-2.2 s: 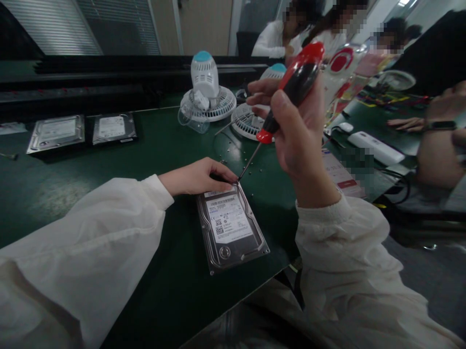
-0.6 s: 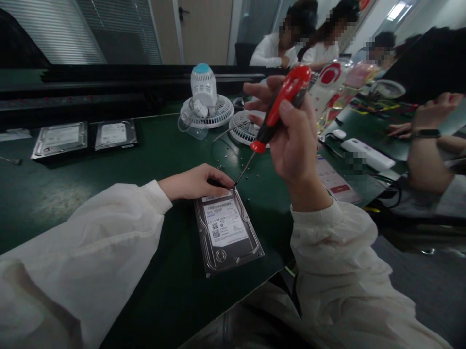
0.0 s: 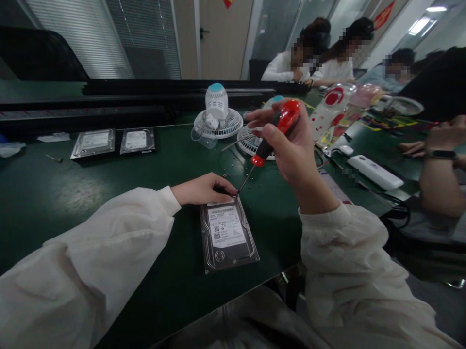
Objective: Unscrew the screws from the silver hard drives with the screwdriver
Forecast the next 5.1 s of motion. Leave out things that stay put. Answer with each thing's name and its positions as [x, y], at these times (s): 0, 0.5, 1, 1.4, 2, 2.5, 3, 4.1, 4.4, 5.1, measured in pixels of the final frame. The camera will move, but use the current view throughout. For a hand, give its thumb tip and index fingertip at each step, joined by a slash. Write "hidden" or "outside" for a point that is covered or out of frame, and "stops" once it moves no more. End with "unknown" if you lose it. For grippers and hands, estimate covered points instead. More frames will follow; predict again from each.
red and black screwdriver: [274, 135] [268, 133] [269, 132] [264, 132] [273, 133] [274, 132] [272, 132] [268, 130] stops
left hand: [234, 200]/[238, 196] [231, 207]/[231, 202] [260, 332]/[264, 310] outside/[255, 337] [258, 337]/[259, 318] [252, 338]/[254, 321] [252, 348]/[252, 330] [236, 273]/[247, 258] [236, 272]/[246, 257] [235, 269]/[245, 253]
right hand: [267, 128]/[274, 110] [258, 129]/[270, 106] [260, 128]/[268, 104] [252, 135]/[270, 109] [256, 127]/[267, 109] [273, 123]/[276, 100] [278, 121]/[270, 98] [264, 134]/[266, 103] [262, 133]/[267, 104] [268, 131]/[263, 103]

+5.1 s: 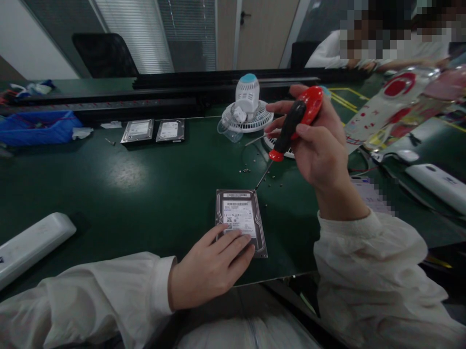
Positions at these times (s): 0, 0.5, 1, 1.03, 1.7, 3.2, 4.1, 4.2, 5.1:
red and black screwdriver: [293, 126] [293, 126] [294, 126] [293, 125] [293, 127] [294, 129] [292, 129] [291, 128] [278, 113]
left hand: [242, 260]/[254, 248] [242, 260]/[254, 248] [242, 260]/[254, 249] [242, 261]/[254, 249] [246, 262]/[255, 248] [245, 266]/[255, 250] [248, 270]/[255, 251] [247, 269]/[255, 251] [244, 251]/[255, 238]
right hand: [294, 127]/[294, 96] [294, 126]/[293, 97] [298, 123]/[294, 97] [295, 123]/[294, 98] [277, 134]/[298, 108] [281, 135]/[284, 106] [290, 127]/[283, 104] [286, 127]/[282, 106] [273, 117]/[276, 96]

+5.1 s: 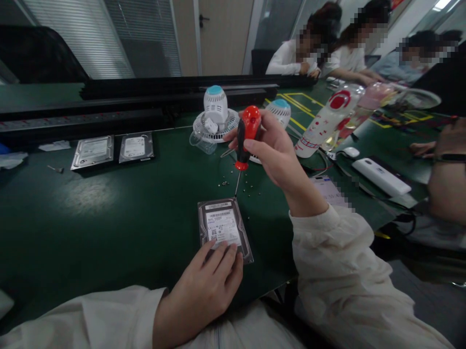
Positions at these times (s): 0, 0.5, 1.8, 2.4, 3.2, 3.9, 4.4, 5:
red and black screwdriver: [246, 140] [261, 141] [268, 149] [265, 144] [268, 146] [263, 143] [268, 147] [268, 147]
right hand: [242, 145]/[242, 122] [245, 145]/[260, 115] [261, 150]/[263, 125] [259, 146]/[259, 130] [256, 150]/[262, 125] [260, 143]/[262, 129] [256, 146]/[259, 135] [262, 147]/[263, 126]

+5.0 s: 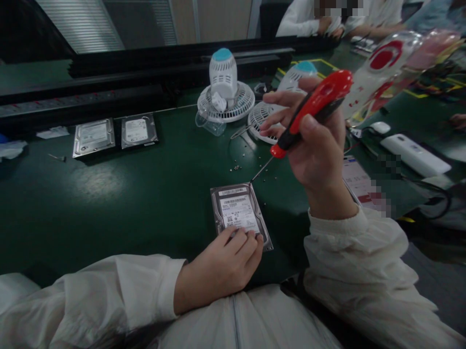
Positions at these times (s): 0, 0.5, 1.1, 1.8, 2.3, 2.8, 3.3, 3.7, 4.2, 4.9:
red and black screwdriver: [306, 117] [302, 114] [302, 115] [308, 117] [310, 119] [311, 122] [315, 124] [318, 126] [310, 120] [309, 121]
right hand: [300, 117]/[300, 88] [312, 112]/[296, 94] [295, 118]/[292, 95] [293, 121]/[302, 93] [306, 115]/[308, 92] [312, 114]/[309, 97] [338, 103]/[310, 108] [327, 101]/[316, 107] [348, 91]/[316, 85] [308, 104]/[315, 98]

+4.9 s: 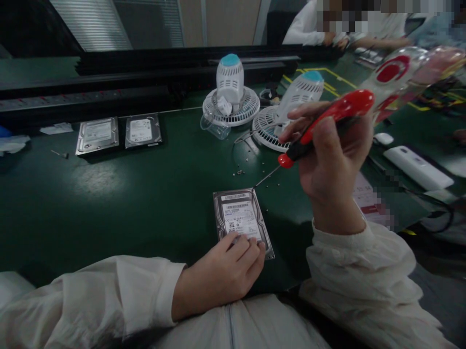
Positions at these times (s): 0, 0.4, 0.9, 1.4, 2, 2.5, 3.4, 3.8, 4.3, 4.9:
red and black screwdriver: [320, 133] [317, 127] [323, 135] [315, 124] [322, 127] [323, 128] [324, 128] [320, 127] [324, 131] [318, 124]
left hand: [256, 264]/[263, 246] [256, 264]/[263, 247] [256, 263]/[263, 246] [257, 267]/[265, 248] [257, 280]/[263, 250] stops
right hand: [321, 117]/[327, 111] [327, 122]/[322, 94] [327, 123]/[326, 95] [329, 129]/[322, 97] [317, 142]/[322, 92] [312, 140]/[322, 94] [307, 130]/[325, 110] [310, 135]/[317, 106] [308, 132]/[308, 114] [317, 124]/[314, 111]

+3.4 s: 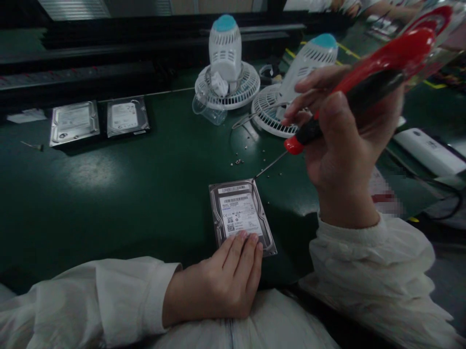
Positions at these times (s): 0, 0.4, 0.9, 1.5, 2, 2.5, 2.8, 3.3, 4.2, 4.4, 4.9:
red and black screwdriver: [351, 97] [347, 95] [353, 101] [342, 92] [337, 88] [351, 96] [347, 93] [344, 92] [334, 85] [345, 93] [351, 97]
right hand: [327, 101]/[354, 71] [330, 108]/[345, 62] [329, 104]/[331, 77] [343, 91]/[338, 72] [330, 117]/[351, 47] [337, 121]/[350, 46] [322, 105]/[342, 75] [369, 80]/[335, 70] [353, 86]/[340, 57] [321, 103]/[347, 67] [316, 110]/[336, 77]

